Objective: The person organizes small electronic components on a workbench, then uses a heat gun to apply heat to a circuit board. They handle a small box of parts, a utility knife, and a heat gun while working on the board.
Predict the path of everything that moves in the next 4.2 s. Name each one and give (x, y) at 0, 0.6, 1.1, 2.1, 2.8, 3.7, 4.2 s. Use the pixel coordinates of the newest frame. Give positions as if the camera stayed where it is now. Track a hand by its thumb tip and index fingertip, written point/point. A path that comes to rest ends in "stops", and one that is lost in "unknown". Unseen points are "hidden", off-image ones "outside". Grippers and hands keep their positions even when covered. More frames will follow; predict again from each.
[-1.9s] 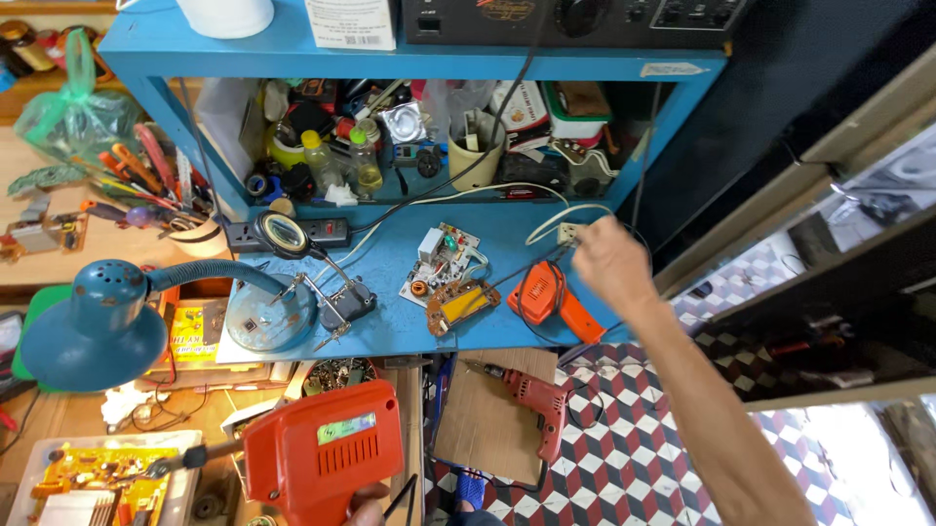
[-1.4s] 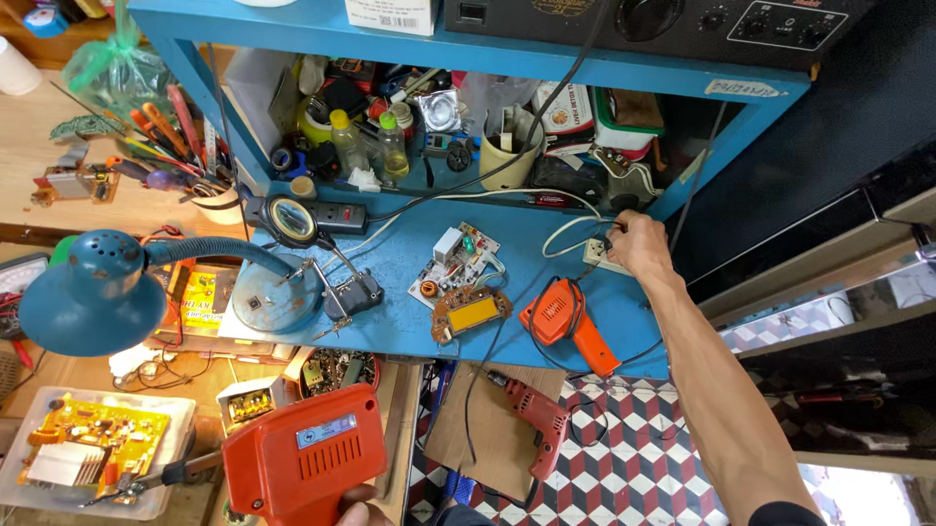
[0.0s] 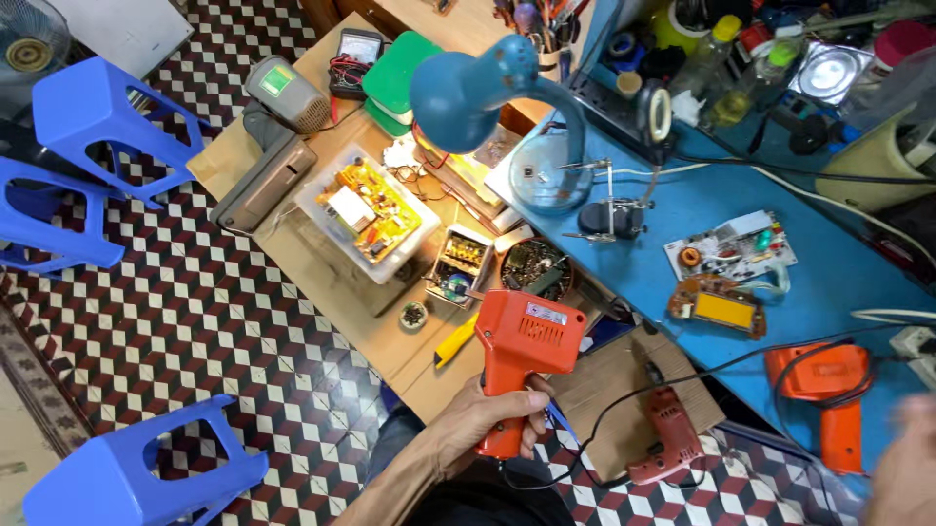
red-orange soldering gun with label: (526, 336) (345, 358) (333, 309) (385, 423) (415, 384) (510, 302) (497, 296)
small round flux tin: (414, 316) (414, 316) (414, 316) (399, 332) (478, 204) (587, 200) (559, 214)
left hand: (538, 395)/(544, 390) (267, 411)/(307, 394) (276, 360)/(306, 328) (386, 320)/(399, 309) (460, 206)/(471, 165) (575, 207)/(596, 166) (493, 162)/(494, 104)
right hand: (882, 351)/(900, 331) (331, 389)/(363, 364) (289, 315)/(331, 298) (413, 360)/(428, 366) (409, 346)/(443, 345) (474, 262)/(490, 270) (460, 257)/(470, 264)

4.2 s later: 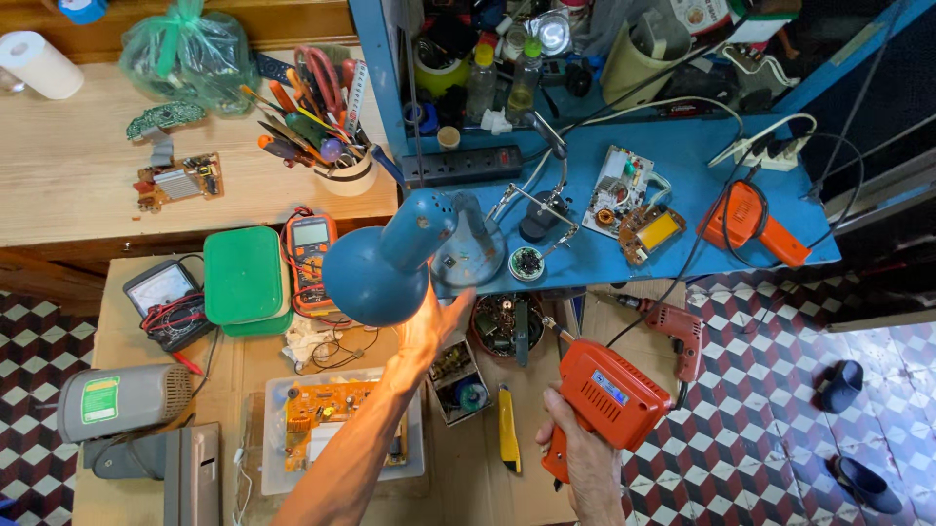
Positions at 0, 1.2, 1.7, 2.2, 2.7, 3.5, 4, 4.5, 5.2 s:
red-orange soldering gun with label: (611, 394) (521, 489) outside outside outside (535, 476) (565, 476) (568, 479) (571, 321)
flat brown slab: (314, 500) (314, 500) (314, 500) (296, 469) (301, 461) (264, 440) stops
left hand: (470, 291)/(431, 248) (380, 514)/(378, 500) (311, 493)/(295, 479) (278, 465)/(245, 444) (279, 465)/(253, 443) (438, 357)/(431, 351) (456, 346)/(471, 334) (482, 410)/(493, 387) (469, 410)/(477, 387)
right hand: (552, 395)/(553, 388) (470, 517)/(476, 492) outside/(447, 520) outside/(435, 522) outside/(422, 516) (488, 475)/(490, 474) (521, 473)/(522, 470) (518, 473)/(526, 462) (521, 324)/(526, 324)

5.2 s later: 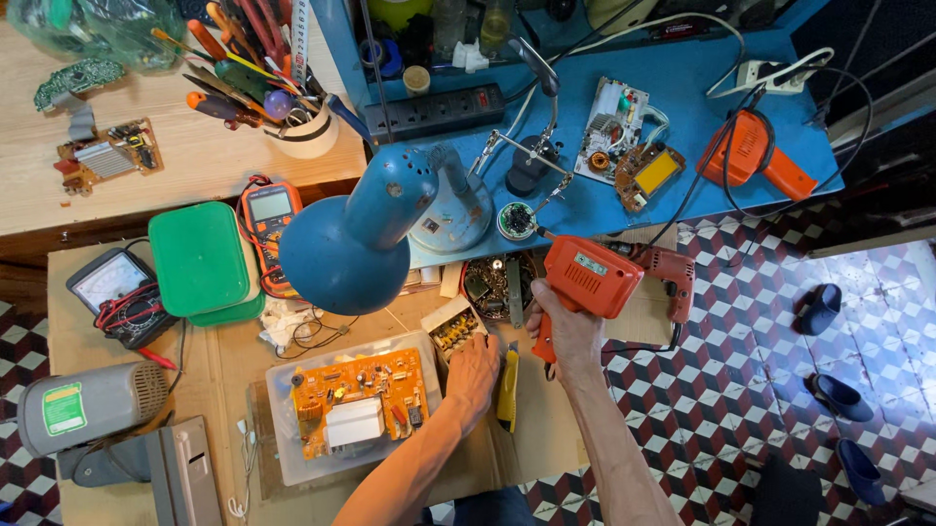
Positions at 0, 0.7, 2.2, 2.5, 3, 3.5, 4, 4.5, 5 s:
red-orange soldering gun with label: (591, 278) (592, 274) (584, 277) (592, 268) (615, 263) (613, 355) (600, 382) (625, 401) (658, 389)
blue and green solder spool: hidden (528, 411) (477, 429) (465, 431) hidden hidden hidden hidden hidden
small green circuit board with yellow parts: (455, 330) (455, 330) (455, 330) (455, 330) (455, 330) (455, 330) (455, 330) (462, 342) (507, 330)
left hand: (479, 377)/(485, 353) (535, 423)/(528, 416) (470, 430)/(462, 433) (473, 449)/(450, 438) (476, 414)/(456, 411) (449, 385)/(450, 362) (493, 393)/(469, 375) (476, 363)/(474, 354) (496, 348)/(499, 345)
right hand: (537, 286)/(540, 285) (541, 282)/(542, 282) (533, 293)/(536, 287) (551, 290)/(550, 286) (567, 292)/(570, 285) (566, 387)/(563, 376) (564, 417)/(561, 411) (589, 431)/(582, 417) (621, 416)/(615, 408)

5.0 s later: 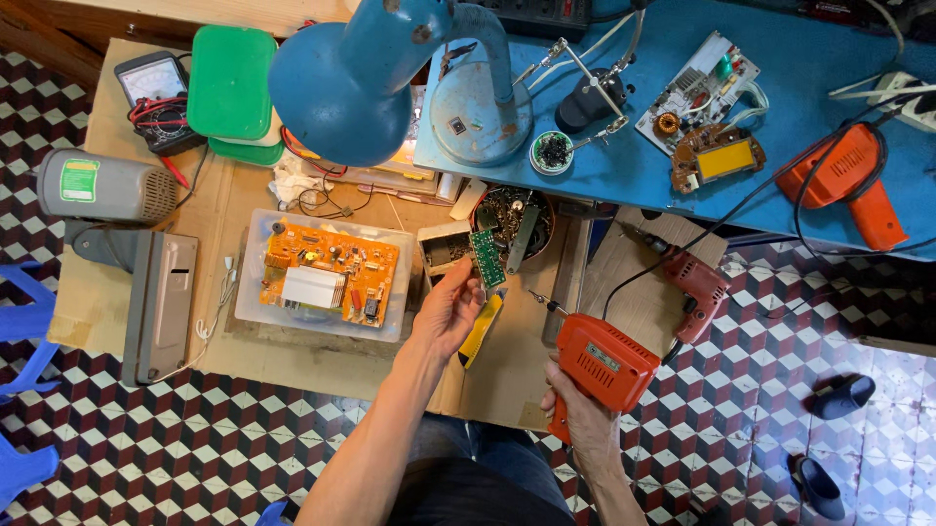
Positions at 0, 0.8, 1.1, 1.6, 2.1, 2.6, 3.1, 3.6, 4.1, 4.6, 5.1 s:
red-orange soldering gun with label: (605, 362) (497, 322) (543, 270) (603, 158) (623, 128) (623, 128) (623, 128) (623, 128) (623, 128) (615, 149) (651, 183)
small green circuit board with yellow parts: (487, 259) (400, 298) (429, 278) (467, 275) (621, 192) (870, 41) (894, 13) stops
white circuit board with coil: (699, 94) (699, 94) (699, 94) (699, 94) (699, 94) (699, 94) (699, 94) (691, 76) (708, 66) (699, 81) (699, 81)
left hand: (462, 264)/(467, 263) (373, 317)/(379, 308) (399, 296)/(403, 287) (457, 285)/(456, 274) (671, 197)/(674, 177) (671, 258)/(659, 214) (671, 253)/(666, 227) (632, 261)/(630, 251) (588, 288)/(584, 273) (528, 336)/(515, 316) (415, 310)/(402, 295)
right hand: (553, 370)/(553, 363) (522, 321)/(535, 302) (558, 292)/(576, 265) (632, 182)/(647, 143) (727, 182)/(714, 157) outside (930, 45)/(925, 34) (714, 63)/(738, 37) (727, 32)/outside (641, 173)/(653, 128) (654, 211)/(684, 178)

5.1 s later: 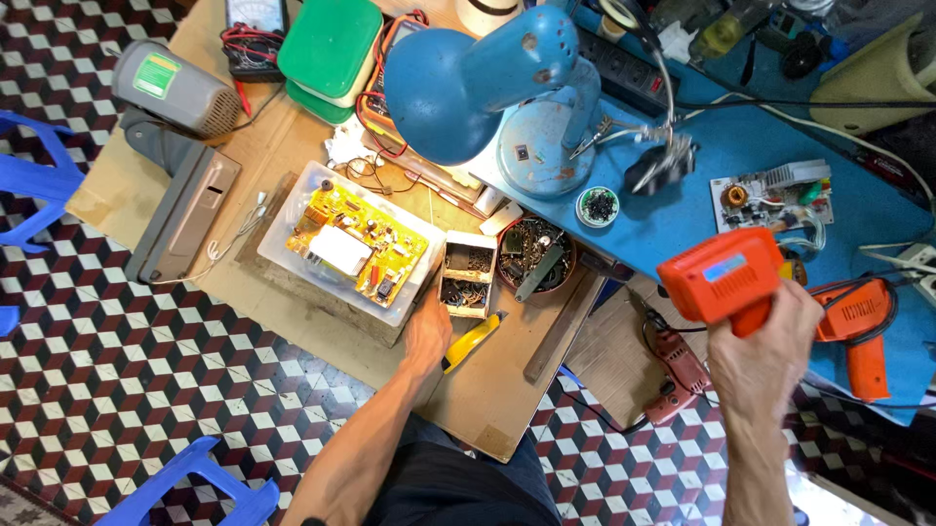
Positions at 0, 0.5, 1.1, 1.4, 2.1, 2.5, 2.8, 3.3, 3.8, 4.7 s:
red-orange soldering gun with label: (722, 278) (666, 374) (518, 319) (510, 313) (512, 311) (511, 320) (516, 321) (521, 326) (515, 337) (515, 334)
small cardboard parts box: (468, 276) (462, 278) (465, 303) (460, 302) (468, 296) (462, 294) (453, 281) (480, 294) (469, 312) (471, 308)
left hand: (444, 308)/(436, 289) (442, 305)/(439, 296) (433, 326)/(430, 316) (429, 316)/(433, 303) (408, 302)/(414, 292) (445, 309)/(444, 294) (480, 286)/(490, 268) (480, 263)/(492, 253) (480, 278)/(482, 280) (471, 275)/(474, 273)
right hand: (719, 303)/(758, 285) (597, 357)/(590, 355) (480, 335)/(486, 344) (476, 326)/(487, 345) (478, 324)/(486, 338) (478, 328)/(485, 341) (483, 331)/(488, 338) (490, 334)/(491, 326) (484, 336)/(486, 343) (485, 337)/(488, 338)

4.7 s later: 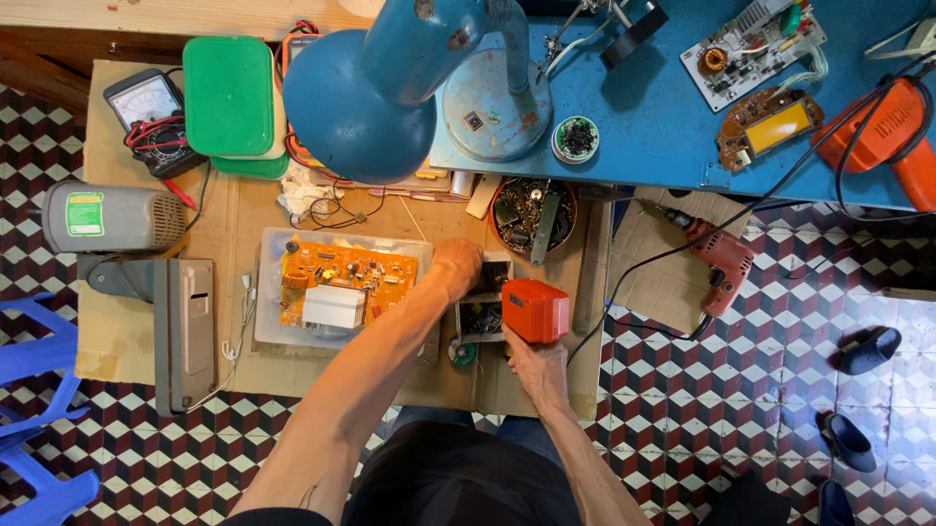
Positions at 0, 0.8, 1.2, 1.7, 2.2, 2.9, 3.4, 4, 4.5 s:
red-orange soldering gun with label: (535, 311) (533, 318) (539, 327) (525, 323) (519, 333) (520, 337) (554, 390) (536, 397) (488, 392)
blue and green solder spool: (462, 352) (462, 352) (462, 352) (462, 352) (462, 352) (464, 357) (454, 416) (381, 398) (285, 363)
left hand: (468, 269)/(471, 266) (481, 265)/(476, 242) (371, 330)/(377, 290) (381, 434)/(386, 399) (419, 411)/(425, 385) (439, 362)/(447, 350) (438, 414)/(437, 402) (349, 372)/(371, 378) (262, 364)/(268, 348)
right hand: (507, 330)/(512, 328) (502, 334)/(510, 340) (500, 341)/(505, 343) (492, 344)/(500, 352) (481, 345)/(491, 349) (474, 338)/(478, 343) (496, 377)/(501, 356) (475, 392)/(494, 360) (442, 414)/(435, 393)

